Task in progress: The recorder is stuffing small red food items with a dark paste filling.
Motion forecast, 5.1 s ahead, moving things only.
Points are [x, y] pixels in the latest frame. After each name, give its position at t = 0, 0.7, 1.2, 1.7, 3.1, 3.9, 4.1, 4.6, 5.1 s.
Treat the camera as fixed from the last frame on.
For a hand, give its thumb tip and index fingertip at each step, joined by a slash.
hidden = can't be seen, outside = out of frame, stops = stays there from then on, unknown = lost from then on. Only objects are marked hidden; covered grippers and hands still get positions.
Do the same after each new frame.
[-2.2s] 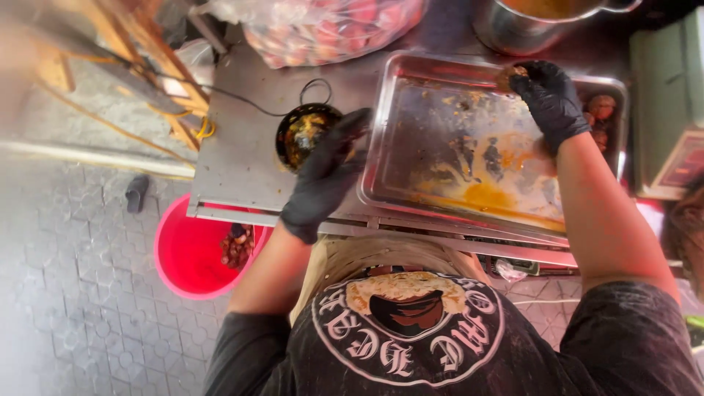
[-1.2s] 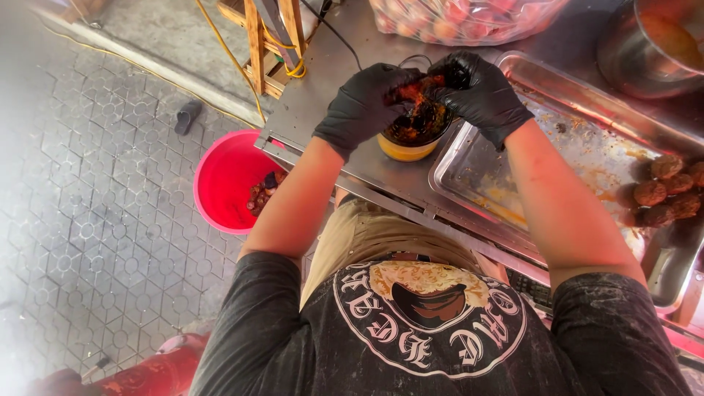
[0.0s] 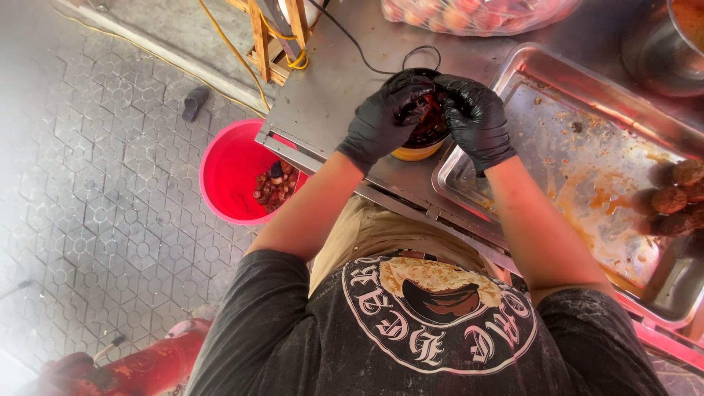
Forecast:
reddish-brown round food piece: [428, 102] [432, 107] [431, 107] [428, 105] [401, 110] [398, 113] stops
left hand: [420, 113]/[427, 84] [421, 114]/[433, 87] [418, 115]/[433, 91] [416, 112]/[430, 88] [391, 129]/[394, 95] [394, 130]/[391, 100] [396, 130]/[389, 103] [399, 131]/[395, 108] [405, 131]/[399, 106]
right hand: [455, 107]/[440, 83] [454, 109]/[445, 85] [449, 104]/[444, 82] [447, 100]/[442, 81] [413, 112]/[399, 87] [414, 116]/[397, 92] [412, 113]/[396, 90] [410, 111]/[404, 95] [410, 109]/[404, 100]

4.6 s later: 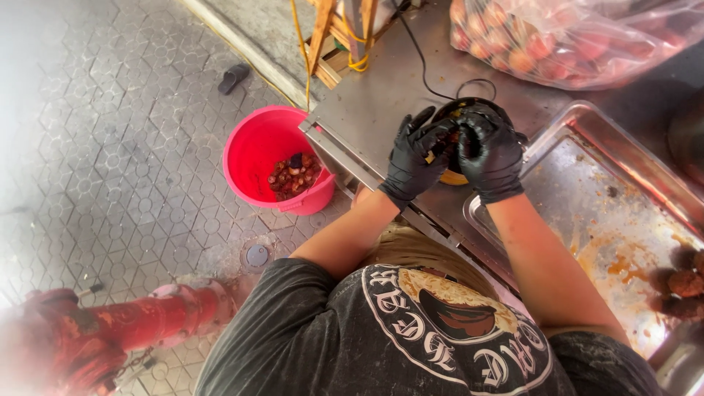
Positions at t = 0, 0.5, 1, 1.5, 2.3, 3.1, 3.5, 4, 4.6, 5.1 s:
reddish-brown round food piece: [453, 136] [454, 137] [453, 136] [450, 137] [285, 74] hidden hidden hidden hidden hidden
reddish-brown round food piece: outside outside outside outside outside [695, 272] [581, 132] [515, 102] [515, 129] [502, 144]
left hand: [449, 151]/[452, 128] [453, 152]/[455, 127] [451, 154]/[453, 124] [444, 155]/[449, 125] [278, 90]/[286, 76] [337, 79]/[332, 50] [541, 162]/[557, 111] [489, 117]/[495, 90] [479, 133]/[509, 114] [489, 145]/[510, 126]
right hand: [465, 134]/[464, 118] [467, 133]/[464, 123] [466, 132]/[461, 121] [464, 129]/[458, 114] [621, 110]/[584, 93] [694, 239]/outside [572, 130]/[572, 113] [512, 112]/[517, 96] [503, 144]/[510, 118] [496, 154]/[509, 132]

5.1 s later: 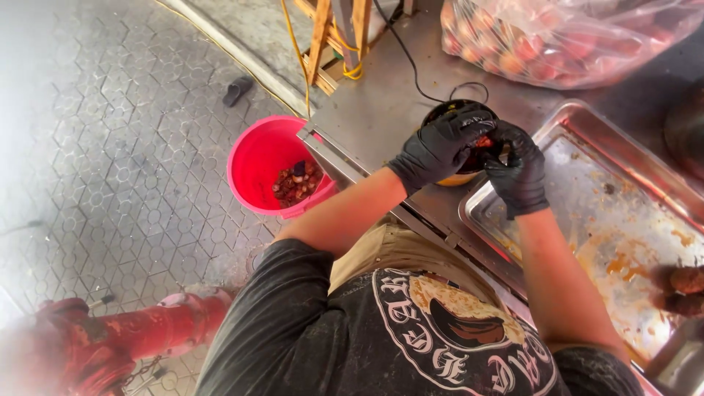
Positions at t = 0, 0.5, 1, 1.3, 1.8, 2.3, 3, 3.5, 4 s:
reddish-brown round food piece: [482, 142] [480, 143] [480, 146] [480, 147] [481, 143] [487, 139] [480, 128] [458, 129] [459, 128]
left hand: [473, 144]/[492, 124] [458, 148]/[485, 122] [472, 146]/[492, 126] [468, 148]/[489, 127] [467, 143]/[487, 121] [466, 141]/[487, 117] [458, 135]/[475, 109] [444, 139]/[454, 109] [440, 133]/[452, 112]
right hand: [482, 153]/[493, 130] [485, 159]/[491, 134] [481, 160]/[487, 140] [479, 161]/[486, 142] [479, 160]/[486, 136] [476, 157]/[490, 129] [485, 143]/[490, 117] [477, 135]/[469, 110] [467, 129]/[463, 111]

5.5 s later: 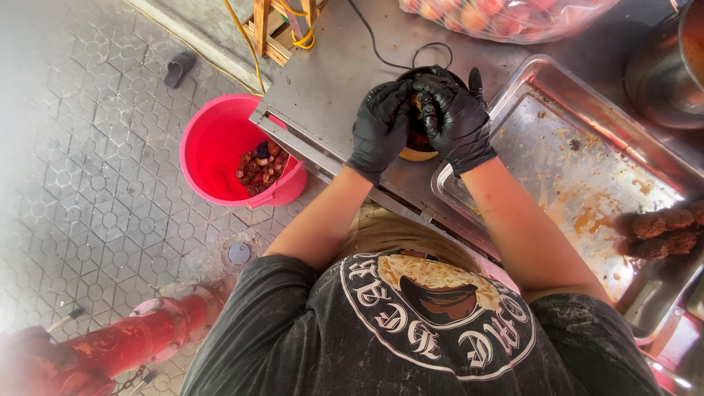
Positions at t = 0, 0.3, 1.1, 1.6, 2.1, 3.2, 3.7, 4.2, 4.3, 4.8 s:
reddish-brown round food piece: [416, 101] [414, 99] [409, 101] [417, 61] [236, 107] hidden hidden hidden hidden hidden
reddish-brown round food piece: hidden hidden hidden hidden hidden [473, 77] [452, 77] [458, 85] [460, 87] [449, 94]
left hand: [401, 111]/[406, 86] [401, 109]/[407, 83] [401, 111]/[387, 60] [396, 65]/[389, 30] [232, 122]/[211, 117] [463, 108]/[466, 61] [433, 102]/[452, 54] [433, 103]/[462, 60] [431, 97]/[458, 65] [425, 103]/[453, 67]
right hand: [429, 105]/[420, 84] [429, 103]/[419, 84] [426, 104]/[417, 83] [480, 53]/[466, 26] [649, 164]/[657, 158] [475, 94]/[489, 58] [468, 90]/[466, 63] [464, 99]/[467, 71] [470, 101]/[468, 70] [469, 89]/[466, 81]

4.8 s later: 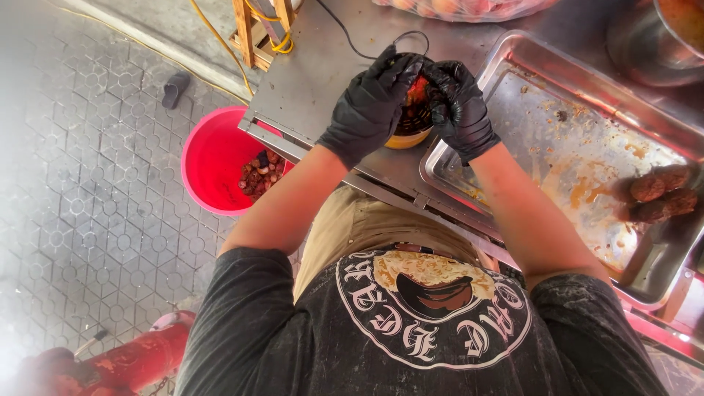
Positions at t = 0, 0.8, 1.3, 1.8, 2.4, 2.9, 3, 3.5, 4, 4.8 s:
reddish-brown round food piece: [417, 89] [416, 98] [414, 98] [408, 87] [394, 88] [395, 90] [396, 91] [396, 95] [394, 99] [376, 63]
left hand: [394, 100]/[414, 63] [399, 109]/[415, 72] [393, 99]/[415, 69] [384, 103]/[402, 63] [377, 108]/[385, 70] [382, 88]/[376, 71] [381, 84]/[372, 71] [381, 87]/[370, 74] [378, 90]/[369, 75] [357, 68]/[362, 54]
right hand: [437, 81]/[433, 75] [428, 88]/[432, 82] [429, 100]/[434, 78] [419, 94]/[423, 75] [410, 95]/[396, 71] [409, 93]/[397, 72] [413, 95]/[400, 73] [411, 102]/[396, 77] [410, 107]/[390, 85] [438, 63]/[432, 39]

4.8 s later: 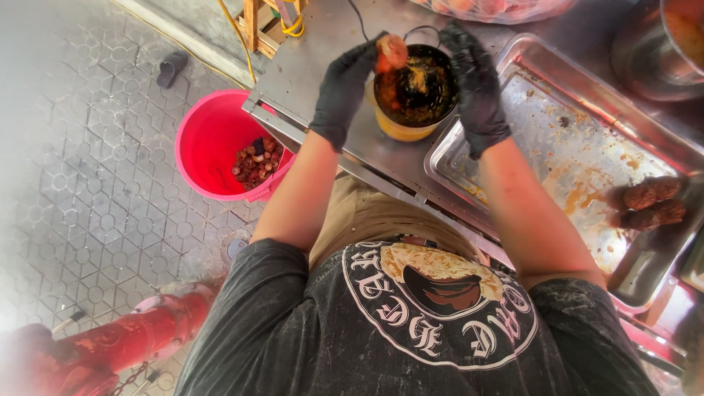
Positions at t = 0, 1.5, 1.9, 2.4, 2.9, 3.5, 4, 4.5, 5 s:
reddish-brown round food piece: [663, 188] [653, 103] [472, 62] [463, 77] [462, 88] [458, 89] [465, 91] [469, 87] [469, 87]
left hand: [371, 57]/[377, 42] [351, 73]/[351, 36] [445, 83]/[448, 45] [425, 81]/[443, 59] [429, 95]/[453, 70] [425, 100]/[444, 73] [431, 105]/[456, 77] [431, 107]/[456, 81] [430, 109]/[455, 83]
right hand: [456, 57]/[452, 31] [649, 116]/[659, 95] [456, 84]/[476, 49] [462, 94]/[459, 65] [469, 91]/[460, 75] [462, 92]/[457, 73] stops

